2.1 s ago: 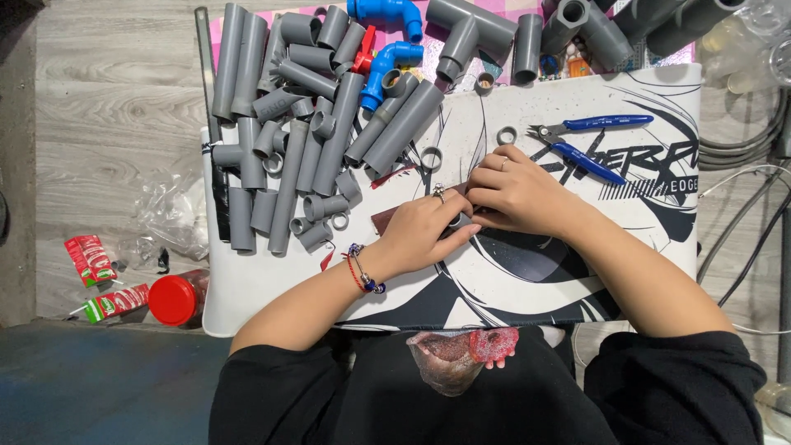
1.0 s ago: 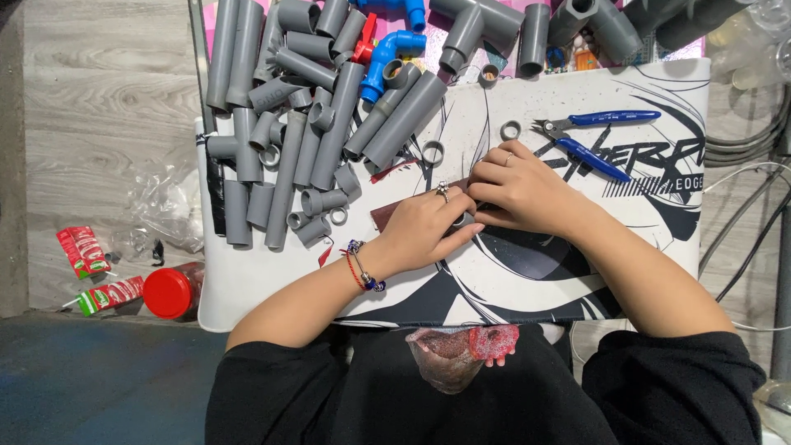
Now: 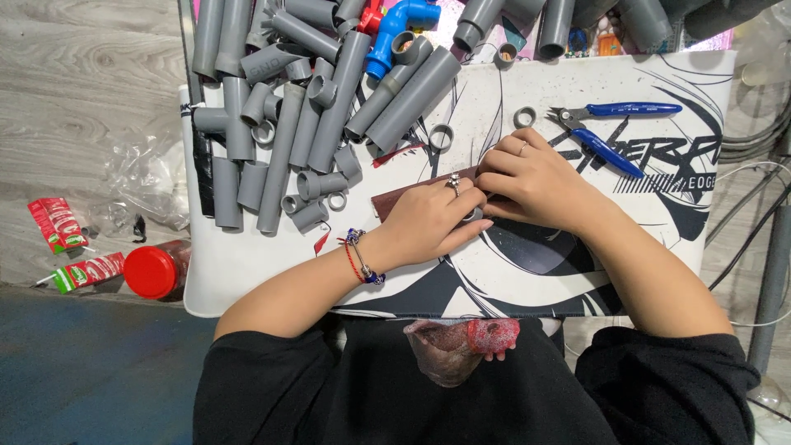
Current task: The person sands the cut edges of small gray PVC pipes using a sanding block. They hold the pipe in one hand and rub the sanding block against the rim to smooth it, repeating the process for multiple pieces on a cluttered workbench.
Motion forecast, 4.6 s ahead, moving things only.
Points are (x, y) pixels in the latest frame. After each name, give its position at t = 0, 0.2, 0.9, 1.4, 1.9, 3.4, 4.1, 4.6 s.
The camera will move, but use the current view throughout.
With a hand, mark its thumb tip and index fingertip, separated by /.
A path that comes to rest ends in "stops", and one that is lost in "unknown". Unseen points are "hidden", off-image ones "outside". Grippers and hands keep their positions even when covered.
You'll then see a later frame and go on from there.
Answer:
short gray PVC pipe piece: (472, 214) (473, 213) (468, 206) (468, 207) (460, 193) (452, 185) stops
thin sanding file stick: hidden hidden hidden (477, 175) (483, 182) (472, 205) stops
left hand: (487, 222)/(478, 206) (487, 222)/(480, 206) (484, 216)/(479, 201) (485, 218)/(478, 201) (482, 197)/(473, 192) (474, 183)/(466, 184) stops
right hand: (474, 204)/(485, 185) (474, 203)/(485, 184) (480, 182)/(497, 177) (472, 186)/(491, 182) (476, 190)/(493, 183) (483, 178)/(498, 173) (482, 176)/(499, 170) (477, 184)/(489, 175)

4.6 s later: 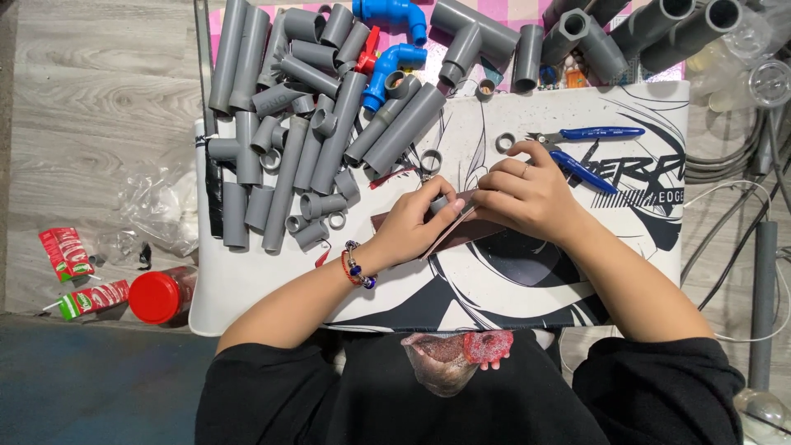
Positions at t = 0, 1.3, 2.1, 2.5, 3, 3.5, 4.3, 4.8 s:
short gray PVC pipe piece: (440, 205) (443, 210) (448, 218) (450, 221) (450, 226) (450, 228) stops
left hand: (460, 202)/(453, 204) (463, 211)/(455, 209) (467, 221)/(458, 217) (469, 226)/(459, 219) (470, 232)/(459, 224) (470, 233)/(459, 225) (470, 234)/(460, 224) (473, 239)/(462, 226)
right hand: (463, 204)/(473, 196) (461, 211)/(474, 206) (460, 215)/(471, 207) (469, 219)/(468, 208) (457, 218)/(469, 208) stops

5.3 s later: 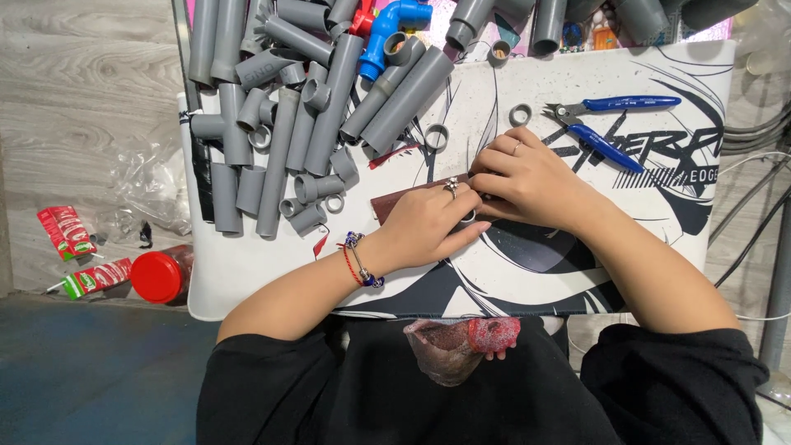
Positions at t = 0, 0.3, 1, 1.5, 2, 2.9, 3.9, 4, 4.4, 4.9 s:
short gray PVC pipe piece: (467, 214) (469, 216) (473, 221) (472, 224) (463, 214) (448, 193) (446, 190) (442, 188) (440, 183) (439, 182)
thin sanding file stick: hidden hidden hidden hidden hidden (459, 216) (452, 220) (457, 211) (468, 199) (464, 200)
left hand: (485, 225)/(475, 210) (486, 228)/(475, 211) (489, 230)/(477, 213) (489, 232)/(480, 211) (484, 221)/(474, 207) (469, 190)/(461, 190) (467, 185)/(460, 189) (464, 182)/(458, 187) (459, 177)/(455, 185) (459, 173)/(455, 184)
right hand: (465, 201)/(480, 185) (465, 200)/(481, 186) (464, 205)/(483, 186) (468, 203)/(486, 186) (465, 201)/(484, 195) (471, 188)/(491, 181) (465, 191)/(481, 185) (474, 182)/(492, 175) (483, 169)/(501, 161) (474, 175)/(495, 166)

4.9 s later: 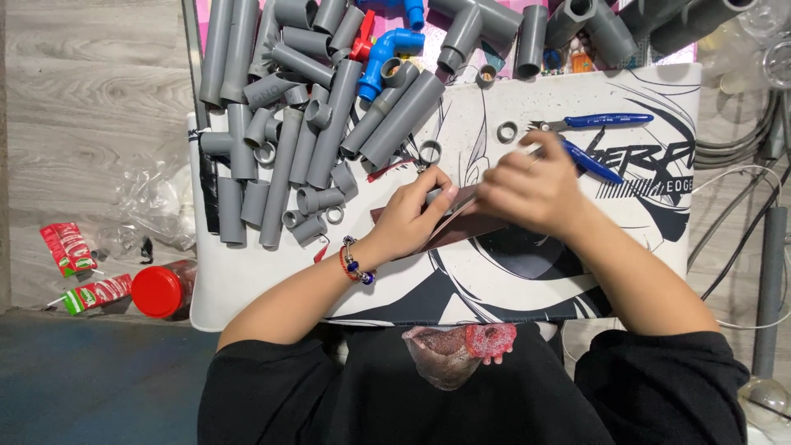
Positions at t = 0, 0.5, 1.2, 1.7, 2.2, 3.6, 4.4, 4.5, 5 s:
short gray PVC pipe piece: (434, 197) (445, 196) (431, 190) (429, 191) (447, 199) (460, 191) stops
thin sanding file stick: (457, 213) hidden hidden outside (437, 251) (471, 201) (479, 193) (458, 212) (458, 213)
left hand: (452, 188)/(449, 198) (455, 187)/(455, 193) (436, 171)/(438, 183) (435, 170)/(434, 180) (442, 185)/(447, 188) (469, 179)/(457, 187) (470, 177)/(462, 184) stops
right hand: (466, 189)/(485, 181) outside (627, 264)/(641, 271) outside (477, 213)/(476, 216) (468, 204)/(505, 177) (475, 195)/(511, 167) (456, 209)/(490, 181) (459, 208)/(487, 180)

